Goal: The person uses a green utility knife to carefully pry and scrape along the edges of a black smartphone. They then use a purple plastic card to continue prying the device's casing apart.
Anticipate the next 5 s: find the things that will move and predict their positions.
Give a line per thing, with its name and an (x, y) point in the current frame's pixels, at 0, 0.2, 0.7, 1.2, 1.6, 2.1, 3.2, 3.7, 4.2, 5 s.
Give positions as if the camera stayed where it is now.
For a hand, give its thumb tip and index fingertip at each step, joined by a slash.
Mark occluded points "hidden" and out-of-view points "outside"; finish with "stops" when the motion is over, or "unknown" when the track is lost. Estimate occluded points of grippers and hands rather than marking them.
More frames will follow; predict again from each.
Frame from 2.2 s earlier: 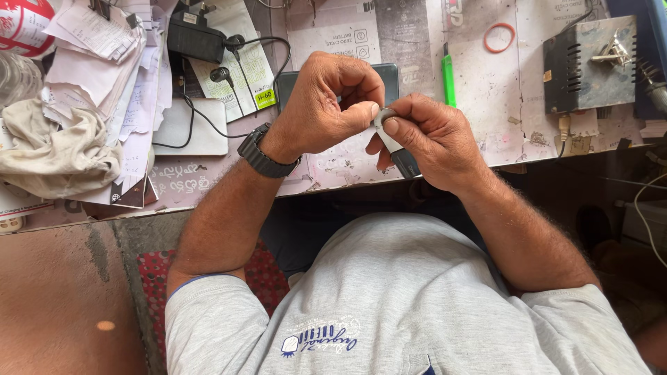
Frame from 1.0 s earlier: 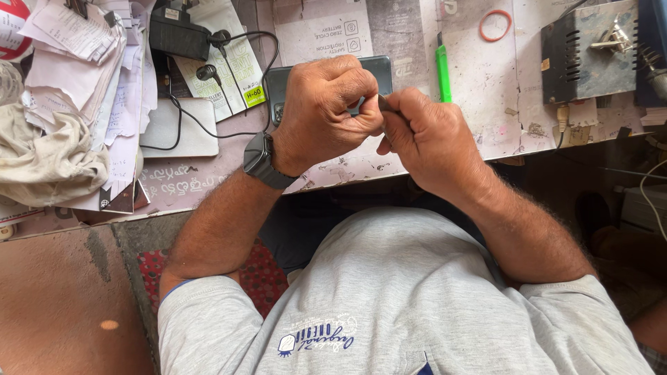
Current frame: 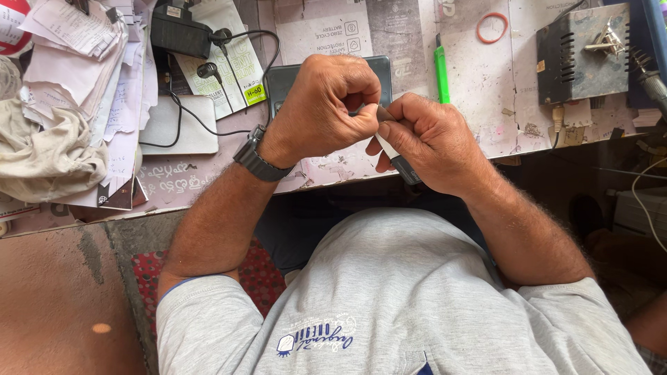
metal pry tool with blue-black handle: (395, 150) (398, 153) (401, 111) (405, 113) (406, 111) (391, 100) (399, 109) (475, 64) (506, 60) (506, 60)
black smartphone: (330, 89) (330, 89) (330, 89) (330, 89) (330, 89) (330, 89) (330, 89) (330, 89) (331, 89) (354, 74)
green utility knife: (442, 78) (442, 78) (442, 78) (442, 78) (442, 78) (442, 78) (442, 78) (442, 78) (459, 90) (550, 60)
left hand: (374, 106)/(368, 109) (379, 104)/(375, 109) (376, 101)/(374, 106) (372, 97)/(371, 104) (373, 99)/(372, 105) (376, 89)/(377, 95) (349, 53)/(359, 68) (367, 74)/(365, 66) (367, 120)/(373, 52) (373, 104)/(374, 12)
right hand: (380, 124)/(379, 132) (386, 128)/(389, 133) (391, 122)/(398, 84) (376, 131)/(395, 84) (375, 129)/(395, 86) (383, 101)/(391, 90) (387, 79)/(383, 70) (484, 38)/(497, 31) (432, 105)/(453, 67) (492, 109)/(497, 51)

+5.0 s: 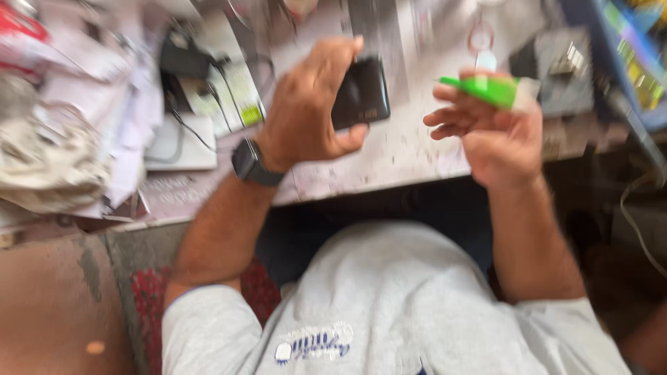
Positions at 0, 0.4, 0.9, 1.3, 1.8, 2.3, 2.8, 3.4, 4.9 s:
black smartphone: (339, 100) (355, 109) (365, 111) (337, 108) (318, 98) (386, 99) (383, 101) (383, 100) (380, 84)
green utility knife: (486, 91) (431, 87) (515, 159) (488, 191) (533, 177) outside (631, 184) (546, 140) (528, 96)
left hand: (360, 127)/(355, 46) (384, 139)/(371, 55) (371, 130)/(377, 69) (356, 136)/(348, 106) (341, 115)/(329, 103) (398, 122)/(403, 37) (395, 124)/(408, 29) (399, 121)/(406, 30) (400, 105)/(397, 17)
right hand: (468, 131)/(470, 78) (399, 118)/(426, 69) (435, 125)/(441, 122) (445, 169)/(466, 155) (486, 148)/(522, 135) (565, 148)/(584, 130) (483, 127)/(483, 95) (469, 116)/(468, 91) (460, 99)/(466, 86)

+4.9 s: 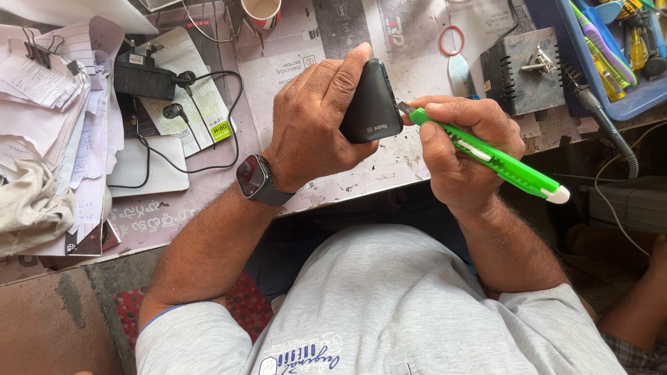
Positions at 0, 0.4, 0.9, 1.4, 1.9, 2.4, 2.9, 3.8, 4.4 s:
green utility knife: (487, 154) (480, 157) (470, 152) (465, 138) (467, 141) (464, 151) (470, 143) (478, 133) (479, 124)
left hand: (375, 124)/(365, 45) (374, 124)/(364, 43) (375, 124)/(360, 45) (366, 127)/(353, 53) (365, 131)/(351, 58) (366, 131)/(352, 58) (363, 129)/(351, 56) (362, 134)/(356, 61) (363, 135)/(362, 63)
right hand: (431, 120)/(436, 108) (427, 120)/(434, 111) (424, 111)/(427, 104) (422, 108)/(423, 102) (422, 116)/(424, 107) (421, 117)/(421, 112) (423, 119)/(425, 113) (427, 121)/(429, 114) (429, 119)/(428, 115)

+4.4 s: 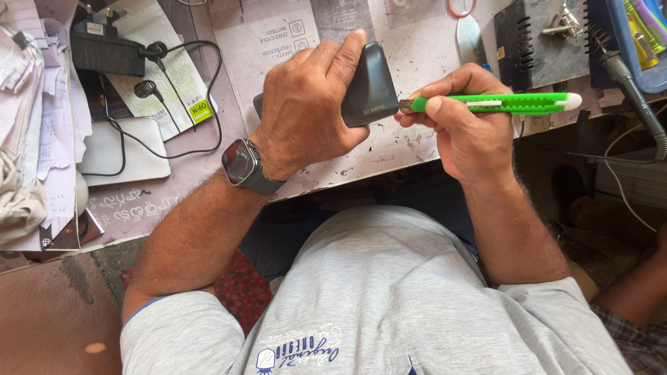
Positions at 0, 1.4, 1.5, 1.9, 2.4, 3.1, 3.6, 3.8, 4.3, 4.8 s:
black smartphone: (346, 94) (340, 77) (336, 73) (318, 110) (324, 102) (324, 102) (322, 98) stops
green utility knife: (492, 103) (467, 114) (474, 102) (463, 91) (458, 71) (457, 70) (457, 73) (466, 70) (461, 68) (461, 64)
left hand: (358, 115)/(356, 30) (380, 102)/(333, 12) (379, 90)/(336, 17) (345, 69)/(335, 62) (340, 45)/(334, 46) (336, 41)/(331, 45) (334, 32)/(335, 37) (333, 37)/(331, 41) (338, 44)/(334, 43) (343, 35)/(340, 34)
right hand: (433, 97)/(433, 93) (433, 98)/(430, 76) (433, 84)/(434, 67) (417, 76)/(423, 69) (418, 56)/(422, 49) (419, 54)/(422, 47) (420, 61)/(423, 53) (430, 51)/(434, 40) (419, 52)/(425, 42) (415, 49)/(423, 40)

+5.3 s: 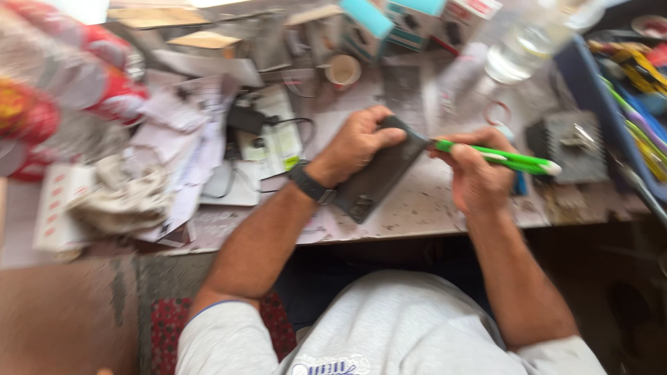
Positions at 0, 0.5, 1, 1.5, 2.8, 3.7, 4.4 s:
black smartphone: (378, 169) (375, 176) (374, 179) (374, 181) (373, 184) (378, 170) (378, 174)
left hand: (405, 134)/(403, 130) (402, 145)/(399, 141) (402, 151)/(398, 148) (407, 154)/(402, 148) (407, 161)/(401, 156) (396, 131)/(392, 132) (402, 144)/(397, 141)
right hand: (458, 147)/(463, 143) (468, 149)/(458, 146) (497, 158)/(489, 153) (495, 163)/(487, 155) (495, 154)/(494, 154) (489, 161)/(488, 154) (496, 143)/(493, 143)

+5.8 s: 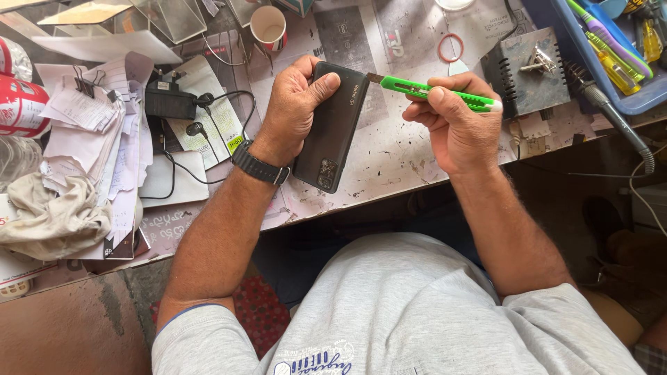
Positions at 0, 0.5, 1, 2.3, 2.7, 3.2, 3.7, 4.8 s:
black smartphone: (331, 127) (334, 133) (332, 136) (333, 122) (333, 123) (335, 135) (338, 152) (338, 136)
green utility knife: (438, 94) (456, 71) (423, 52) (422, 100) (429, 96) (451, 66) (439, 77) (447, 99)
left hand: (337, 76)/(335, 80) (346, 91)/(341, 90) (350, 97)/(345, 93) (332, 71)/(329, 73) (334, 72)/(332, 73) (349, 92)/(344, 91) (364, 123)/(355, 117) (351, 93)/(348, 91)
right hand: (439, 91)/(435, 85) (447, 67)/(444, 70) (427, 45)/(423, 46) (423, 98)/(422, 90) (429, 93)/(427, 87) (442, 64)/(442, 65) (438, 73)/(436, 77) (444, 96)/(441, 90)

